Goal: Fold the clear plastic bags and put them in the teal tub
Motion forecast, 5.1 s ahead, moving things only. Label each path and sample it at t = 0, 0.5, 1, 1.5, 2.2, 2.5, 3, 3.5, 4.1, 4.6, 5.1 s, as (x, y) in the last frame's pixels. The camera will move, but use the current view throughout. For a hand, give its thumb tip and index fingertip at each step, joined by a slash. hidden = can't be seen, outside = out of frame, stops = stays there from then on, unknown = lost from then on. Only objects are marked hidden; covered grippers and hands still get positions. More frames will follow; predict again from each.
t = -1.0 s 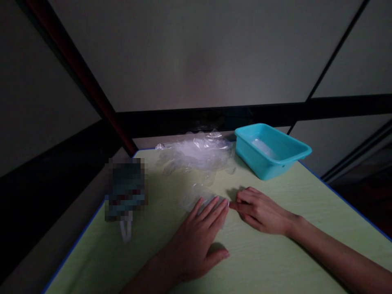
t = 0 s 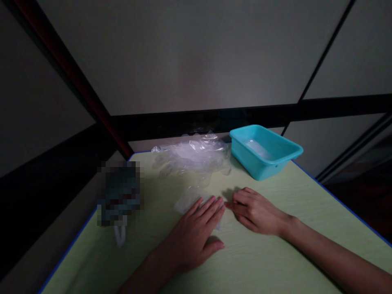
right hand: (233, 212)/(231, 213) (235, 210)/(231, 212) (236, 210)/(224, 208) (238, 205)/(225, 204) (231, 203)/(221, 200) (227, 200)/(220, 201) (226, 200)/(222, 205) (229, 200)/(215, 201) (228, 198)/(220, 200) (228, 199)/(220, 204) (234, 196)/(228, 201)

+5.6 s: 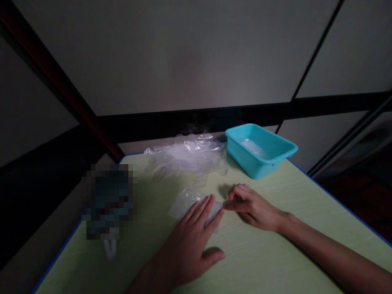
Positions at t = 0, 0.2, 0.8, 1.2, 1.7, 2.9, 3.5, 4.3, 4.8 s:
folded clear plastic bag: (195, 206) (196, 206) (196, 206) (196, 206) (196, 207) (206, 216) (196, 209) (204, 213) (203, 213)
right hand: (236, 209)/(221, 213) (236, 208)/(219, 211) (235, 208)/(223, 210) (237, 207)/(223, 212) (236, 208)/(221, 211) (236, 209)/(218, 210) (236, 208)/(218, 210) (235, 209)/(219, 205) (226, 213)/(228, 214)

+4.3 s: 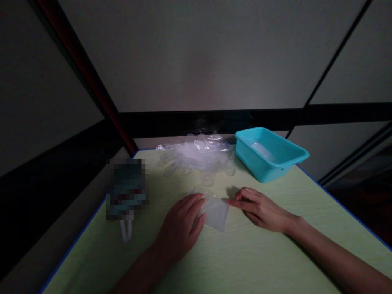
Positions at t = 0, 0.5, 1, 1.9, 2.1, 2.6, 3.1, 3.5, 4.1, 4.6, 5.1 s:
folded clear plastic bag: (212, 209) (211, 209) (215, 213) (215, 206) (217, 203) (217, 202) (214, 204) (214, 204) (217, 207) (217, 206) (215, 204)
left hand: (202, 214)/(208, 203) (192, 204)/(199, 204) (195, 206)/(202, 208) (200, 213)/(206, 206) (201, 210)/(204, 199) (207, 212)/(200, 188) (208, 212)/(201, 186) (202, 208)/(199, 190) (217, 220)/(219, 196) (215, 221)/(218, 197) (206, 215)/(207, 188)
right hand: (242, 208)/(226, 203) (233, 211)/(235, 213) (234, 232)/(231, 230) (229, 210)/(229, 212) (223, 192)/(226, 195) (219, 192)/(221, 188) (216, 225)/(212, 191) unknown

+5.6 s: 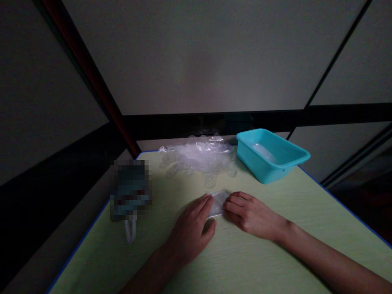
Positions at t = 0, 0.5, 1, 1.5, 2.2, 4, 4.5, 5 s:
folded clear plastic bag: (218, 203) (220, 204) (222, 214) (222, 212) (224, 210) (218, 213) (221, 214) (225, 221)
left hand: (211, 221)/(216, 200) (214, 209)/(214, 211) (209, 204)/(207, 213) (203, 200)/(203, 207) (208, 203)/(209, 211) unknown
right hand: (226, 216)/(228, 219) (225, 207)/(228, 201) (225, 210)/(229, 211) (226, 209)/(229, 208) (227, 207)/(228, 205) (233, 226)/(227, 227) (232, 194)/(225, 185) (229, 215)/(218, 194)

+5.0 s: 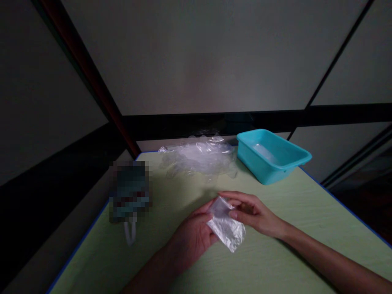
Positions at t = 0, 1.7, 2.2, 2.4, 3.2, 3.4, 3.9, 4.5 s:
folded clear plastic bag: (225, 223) (288, 145) (263, 201) (258, 198) (240, 200) (239, 201) (243, 204) (243, 210)
teal plastic tub: (272, 156) (276, 157) (275, 205) (267, 203) (260, 195) (259, 196) (262, 199) (267, 206)
left hand: (216, 216)/(221, 200) (244, 150)/(249, 152) (240, 175)/(244, 175) (237, 174)/(239, 176) (231, 174)/(230, 176) (231, 175)/(231, 176) (233, 175)/(236, 177) (235, 179)/(237, 179)
right hand: (230, 216)/(219, 195) (295, 138)/(288, 134) (260, 192)/(257, 204) (257, 191)/(247, 196) (262, 216)/(239, 189) (262, 220)/(237, 191) (276, 216)/(249, 213) (252, 214)/(237, 219)

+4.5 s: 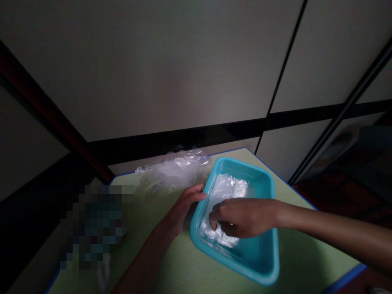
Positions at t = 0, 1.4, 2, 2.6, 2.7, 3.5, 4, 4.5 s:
teal plastic tub: (237, 217) (236, 163) stops
left hand: (209, 197)/(211, 196) (219, 157)/(219, 156) (196, 183)/(199, 190) (180, 209)/(186, 223) (180, 208)/(185, 223) stops
right hand: (226, 227)/(215, 234) (259, 157)/(255, 153) (205, 176)/(198, 172) (191, 169)/(191, 162) (191, 169)/(192, 162) (191, 170)/(193, 163) (190, 162)/(189, 162) (189, 155)/(188, 155)

